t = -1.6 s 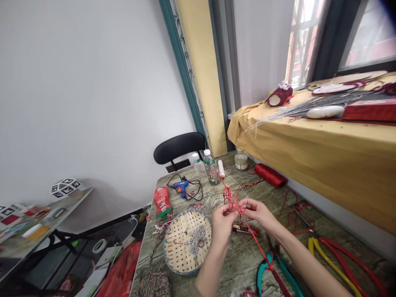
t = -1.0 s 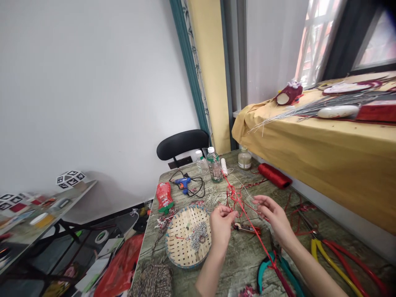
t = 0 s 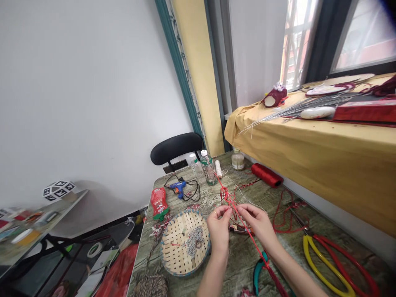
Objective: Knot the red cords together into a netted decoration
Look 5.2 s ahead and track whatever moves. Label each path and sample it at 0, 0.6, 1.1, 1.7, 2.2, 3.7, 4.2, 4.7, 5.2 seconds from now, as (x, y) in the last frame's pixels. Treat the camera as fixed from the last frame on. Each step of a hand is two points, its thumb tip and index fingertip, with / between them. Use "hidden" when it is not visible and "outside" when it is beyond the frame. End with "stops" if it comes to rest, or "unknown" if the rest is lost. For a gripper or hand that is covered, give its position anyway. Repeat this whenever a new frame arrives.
left hand: (231, 208)/(230, 208) (230, 208)/(230, 208) (233, 206)/(233, 205) (222, 202)/(227, 202) (224, 197)/(230, 197) (241, 216)/(245, 217) (228, 214)/(230, 217) (232, 224)/(232, 224) (240, 238)/(249, 233)
right hand: (238, 208)/(235, 211) (238, 208)/(235, 211) (237, 204)/(235, 205) (267, 200)/(263, 197) (243, 196)/(238, 189) (233, 206)/(232, 208) (239, 207)/(236, 209) (239, 220)/(237, 220) (234, 236)/(239, 244)

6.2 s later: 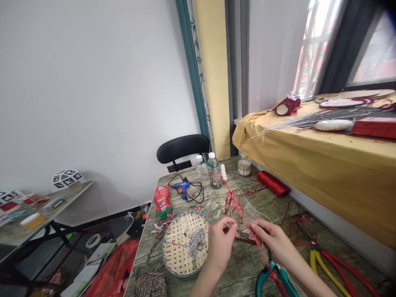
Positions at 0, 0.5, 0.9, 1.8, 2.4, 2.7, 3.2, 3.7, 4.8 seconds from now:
left hand: (236, 224)/(239, 225) (237, 216)/(239, 216) (240, 215)/(243, 215) (239, 213)/(243, 214) (228, 210)/(231, 209) (229, 207)/(232, 204) (232, 206)/(233, 203) (228, 208)/(230, 208) (232, 207)/(233, 202)
right hand: (249, 224)/(252, 236) (247, 215)/(245, 222) (241, 208)/(240, 214) (241, 209)/(241, 213) (256, 196)/(253, 199) (252, 184)/(249, 190) (239, 199)/(240, 200) (235, 195)/(236, 197) (243, 202)/(244, 208)

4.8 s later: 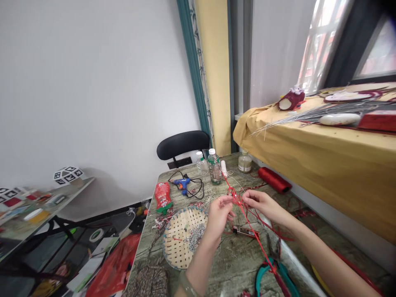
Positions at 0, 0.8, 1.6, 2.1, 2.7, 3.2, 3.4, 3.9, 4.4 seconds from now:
left hand: (233, 203)/(234, 198) (233, 204)/(237, 202) (230, 203)/(230, 205) (228, 202)/(228, 202) (234, 199)/(235, 199) (231, 199)/(232, 200) (231, 199)/(231, 198) (229, 200)/(228, 202) (236, 205)/(242, 200)
right hand: (243, 199)/(245, 204) (242, 201)/(242, 207) (246, 198)/(246, 203) (248, 194)/(247, 199) (249, 196)/(248, 200) (248, 196)/(247, 200) (245, 194)/(244, 200) (237, 197)/(241, 206) (242, 206)/(244, 212)

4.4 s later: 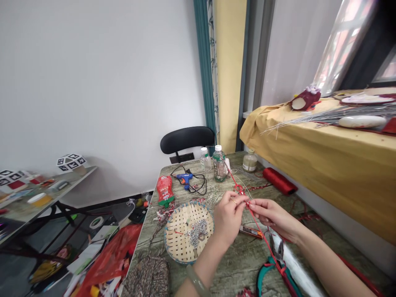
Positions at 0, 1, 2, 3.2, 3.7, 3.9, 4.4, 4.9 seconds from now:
red knotted cord netting: (241, 194) (241, 196) (241, 197) (243, 203) stops
left hand: (243, 203)/(250, 199) (258, 277)/(263, 282) (236, 219)/(235, 220) (252, 224)/(253, 225) (243, 217)/(242, 218) (245, 219)/(243, 219) (243, 218)/(243, 218) (236, 214)/(233, 208)
right hand: (250, 205)/(251, 211) (248, 202)/(253, 210) (245, 199)/(250, 207) (264, 218)/(260, 215) (267, 225)/(265, 227) (279, 219)/(276, 218) (277, 216)/(275, 213) (252, 214)/(248, 212)

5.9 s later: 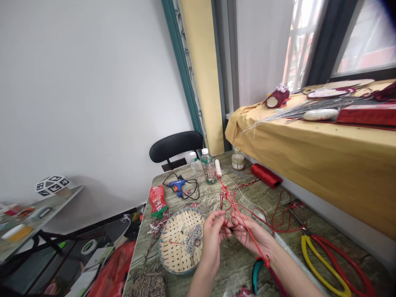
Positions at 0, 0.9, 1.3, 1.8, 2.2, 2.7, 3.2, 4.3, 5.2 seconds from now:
left hand: (224, 216)/(224, 213) (223, 217)/(224, 214) (222, 217)/(223, 215) (222, 217)/(224, 215) (223, 217)/(225, 215) (228, 206)/(228, 208) (237, 205)/(238, 205) (178, 233)/(176, 232) (219, 194)/(222, 193)
right hand: (236, 220)/(234, 216) (237, 220)/(236, 217) (236, 220)/(234, 217) (236, 216)/(234, 215) (235, 217)/(234, 215) (237, 214)/(236, 214) (237, 210)/(234, 208) (238, 193)/(231, 196) (241, 209)/(240, 216)

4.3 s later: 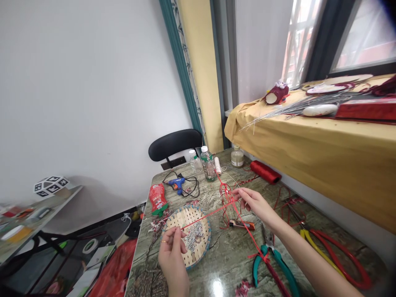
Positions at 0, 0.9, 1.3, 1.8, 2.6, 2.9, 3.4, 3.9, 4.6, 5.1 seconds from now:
left hand: (179, 230)/(177, 229) (219, 191)/(222, 190) (227, 198)/(227, 199) (230, 194)/(230, 196) (225, 194)/(225, 196) (224, 195)/(227, 192) (226, 196)/(226, 194) (206, 214)/(206, 213) (228, 197)/(231, 201) (234, 197)/(235, 203)
right hand: (238, 190)/(231, 193) (242, 205)/(241, 212) (264, 206)/(260, 208) (248, 196)/(247, 195) (236, 195)/(239, 201) (232, 194)/(233, 199) (233, 195)/(230, 196) (237, 192)/(232, 199) (234, 197)/(236, 203) (236, 199)/(238, 204)

